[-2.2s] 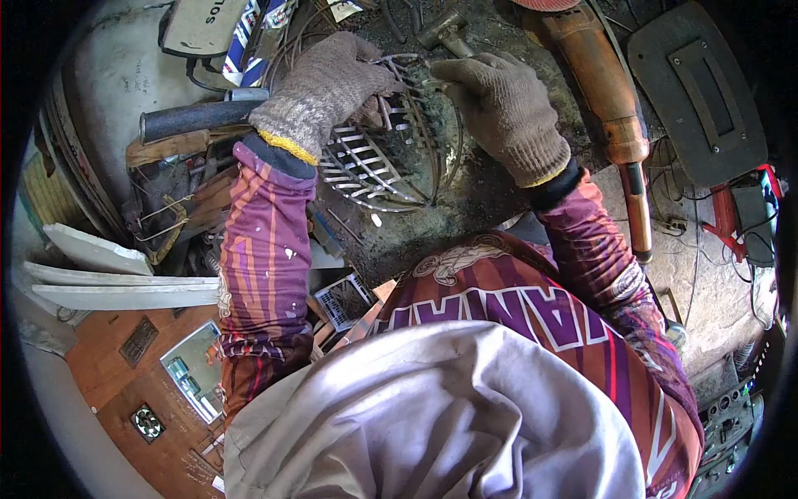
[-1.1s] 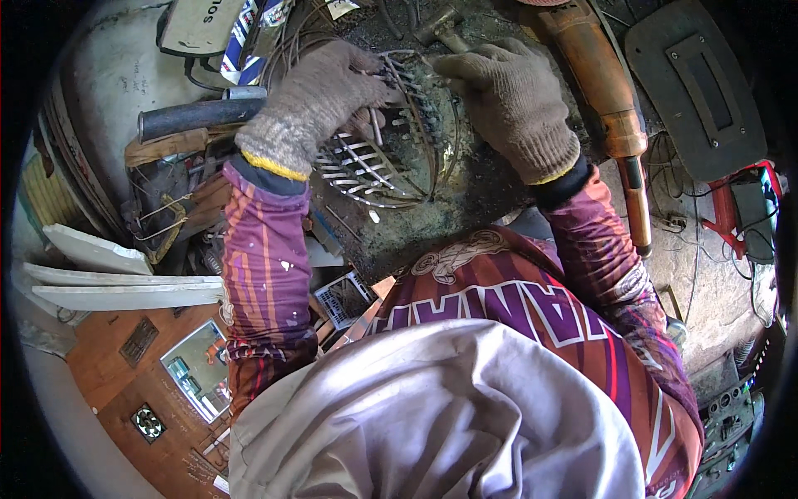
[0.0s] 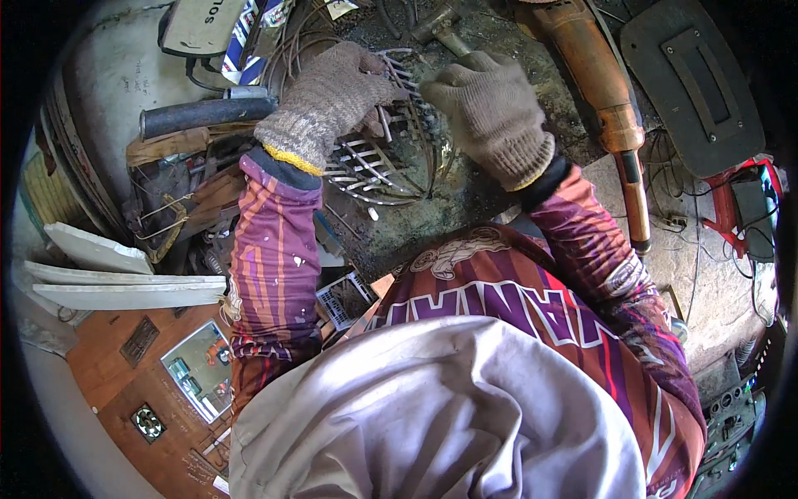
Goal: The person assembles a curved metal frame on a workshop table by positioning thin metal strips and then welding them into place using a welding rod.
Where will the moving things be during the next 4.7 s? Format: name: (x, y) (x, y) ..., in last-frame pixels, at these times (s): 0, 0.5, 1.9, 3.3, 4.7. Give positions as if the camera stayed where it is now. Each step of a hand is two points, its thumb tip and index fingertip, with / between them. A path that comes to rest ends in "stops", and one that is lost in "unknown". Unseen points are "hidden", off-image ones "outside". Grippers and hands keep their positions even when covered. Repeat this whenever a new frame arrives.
short thin metal rod: (384, 124) (388, 140) (392, 153) (395, 167) (398, 181)
flat grey marking stone: (428, 103) (431, 109) (425, 140) hidden hidden
left hand: (391, 91)/(373, 74) (410, 111)/(383, 91) (407, 128)/(390, 106) (405, 146)/(396, 119) (412, 166)/(402, 140)
right hand: (447, 101)/(423, 88) (454, 109)/(443, 98) (453, 147)/(432, 131) (449, 158)/(427, 143) (459, 182)/(449, 163)

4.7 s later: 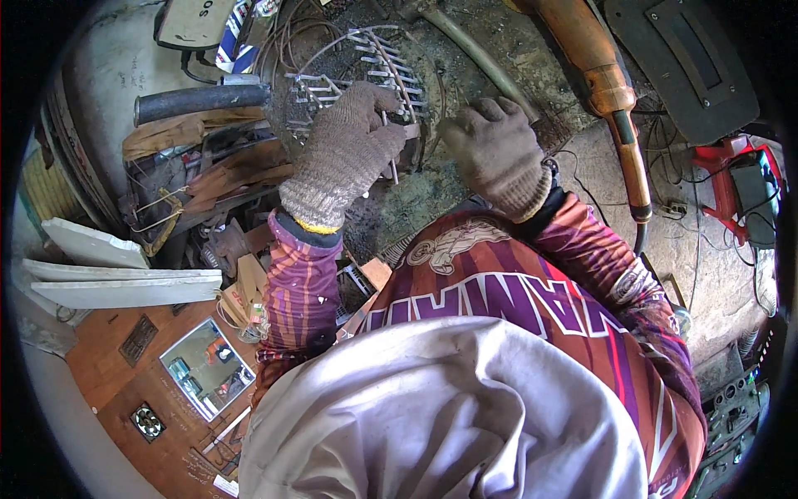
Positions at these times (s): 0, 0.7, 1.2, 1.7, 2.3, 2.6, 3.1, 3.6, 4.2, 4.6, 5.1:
white chalk piece: (365, 195) (365, 195) (365, 195) (365, 195) (365, 195) (366, 187) (368, 176) (437, 180) (478, 141) (456, 146) (423, 157)
short thin metal rod: (390, 150) (393, 160) (392, 160) (378, 220) (375, 255) hidden hidden hidden hidden hidden hidden
small flat metal strip: (407, 131) (412, 148) (412, 145) (400, 208) (387, 240) (375, 245) (377, 239) (370, 201) (367, 191) hidden hidden
left hand: (404, 133)/(394, 109) (406, 146)/(397, 121) (402, 143)/(398, 121) (389, 211)/(383, 187) (378, 248)/(369, 227) (360, 252)/(359, 227) (362, 240)/(360, 223) (363, 209)/(347, 191) (362, 201)/(343, 189) (344, 194)/(321, 186) (339, 177)/(313, 175)
right hand: (453, 151)/(442, 133) (448, 166)/(433, 147) (443, 167)/(430, 149) (478, 159)/(465, 138) (436, 211)/(420, 194) (377, 203)/(382, 190) (378, 184)/(389, 177) (440, 187)/(442, 168) (487, 147)/(487, 129) (469, 154)/(465, 136) (437, 167)/(433, 150)

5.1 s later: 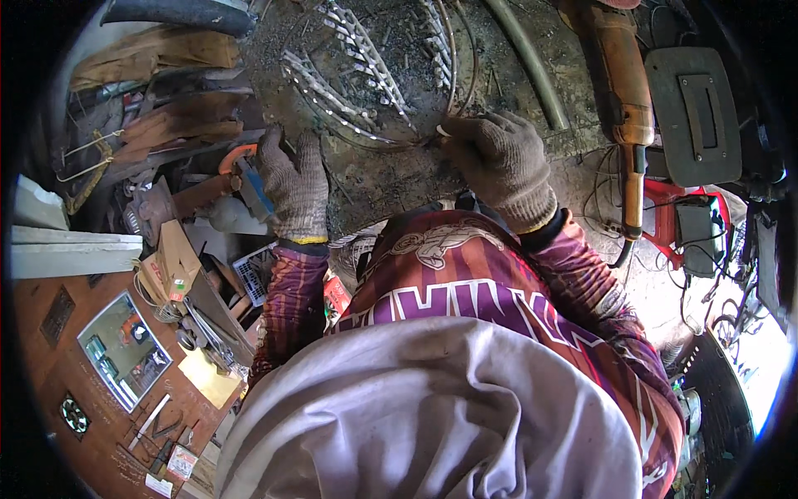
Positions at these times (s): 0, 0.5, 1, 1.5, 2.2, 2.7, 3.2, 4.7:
white chalk piece: (443, 131) (458, 126) (445, 126) (507, 99) outside outside outside (437, 7)
right hand: (451, 145)/(452, 126) (463, 139)/(465, 121) (454, 137)/(456, 122) (509, 110)/(517, 95) outside outside outside (447, 10)/(447, 2)

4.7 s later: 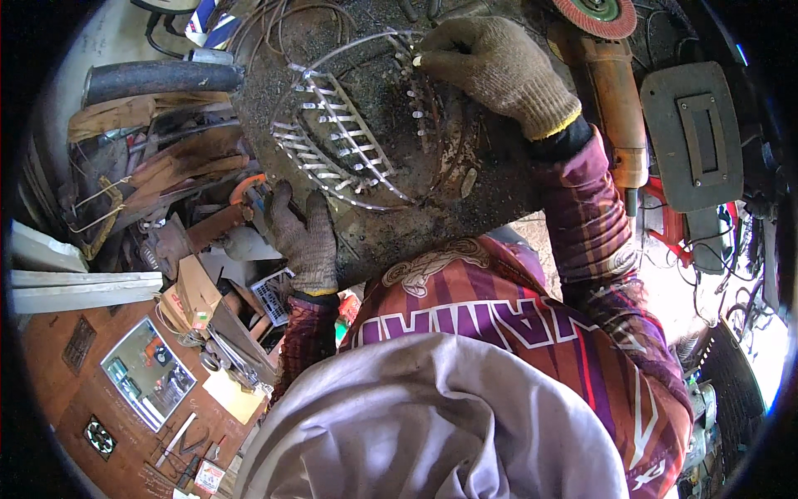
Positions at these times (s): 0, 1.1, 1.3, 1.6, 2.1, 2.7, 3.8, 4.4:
white chalk piece: (418, 60) (441, 65) (437, 75) (422, 81) (423, 81) (446, 91) (453, 92) (444, 116)
right hand: (428, 62)/(428, 48) (452, 71)/(454, 54) (448, 77)/(449, 64) (437, 84)/(432, 71) (431, 83)/(436, 70) (458, 96)/(458, 83) (459, 98)/(464, 87) (452, 121)/(455, 107)

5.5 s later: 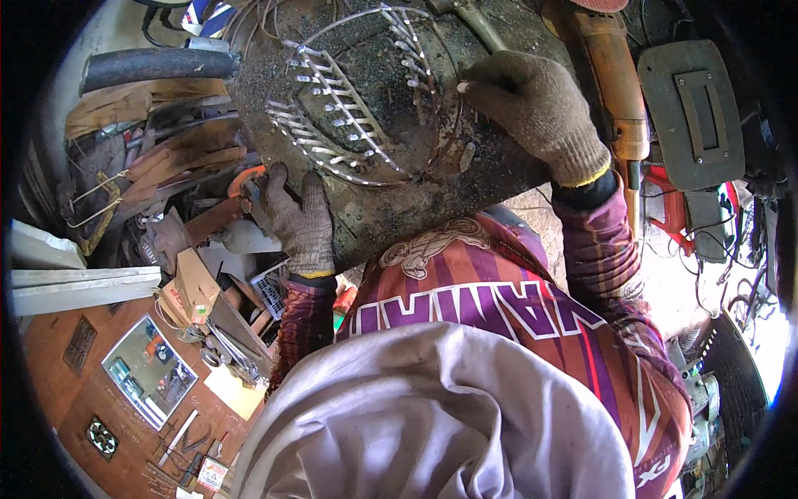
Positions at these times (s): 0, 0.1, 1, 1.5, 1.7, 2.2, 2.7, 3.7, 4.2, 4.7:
white chalk piece: (463, 87) (458, 97) (449, 111) (462, 109) (451, 128) (438, 130) (431, 128) (441, 145) (441, 146) (516, 70)
right hand: (468, 92)/(472, 81) (465, 101)/(468, 83) (462, 115)/(462, 102) (469, 113)/(472, 101) (460, 132)/(460, 116) (446, 135)/(451, 121) (445, 133)/(448, 121) (447, 155)/(456, 146) (451, 151)/(459, 142) (520, 74)/(526, 66)

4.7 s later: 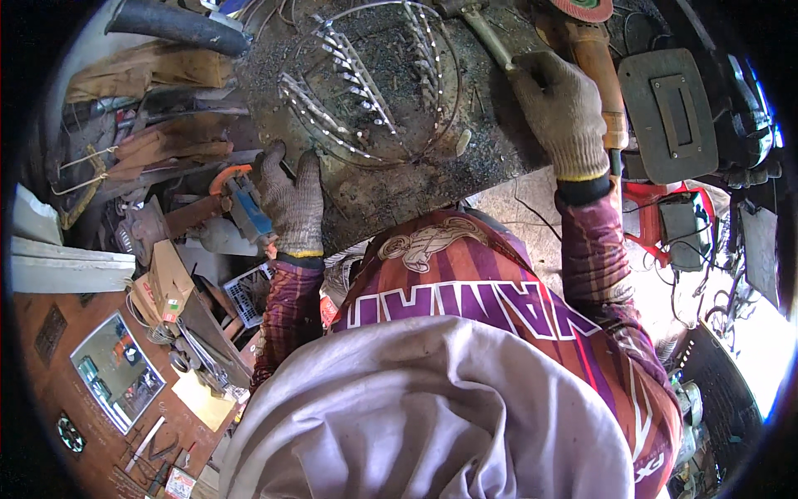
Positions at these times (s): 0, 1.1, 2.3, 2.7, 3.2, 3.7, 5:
white chalk piece: (511, 67) (445, 135) hidden hidden hidden (565, 237) (501, 130)
left hand: (310, 156)/(280, 145) (324, 153)/(292, 138) (332, 155)/(302, 135) (329, 156)/(299, 137) (283, 162)/(264, 148) (395, 187)/(380, 167) outside
right hand: (515, 70)/(520, 66) (449, 141)/(454, 132) (559, 94)/(580, 80) (466, 221)/(470, 199) (534, 223)/(535, 199) (561, 242)/(555, 230) (496, 124)/(502, 108)

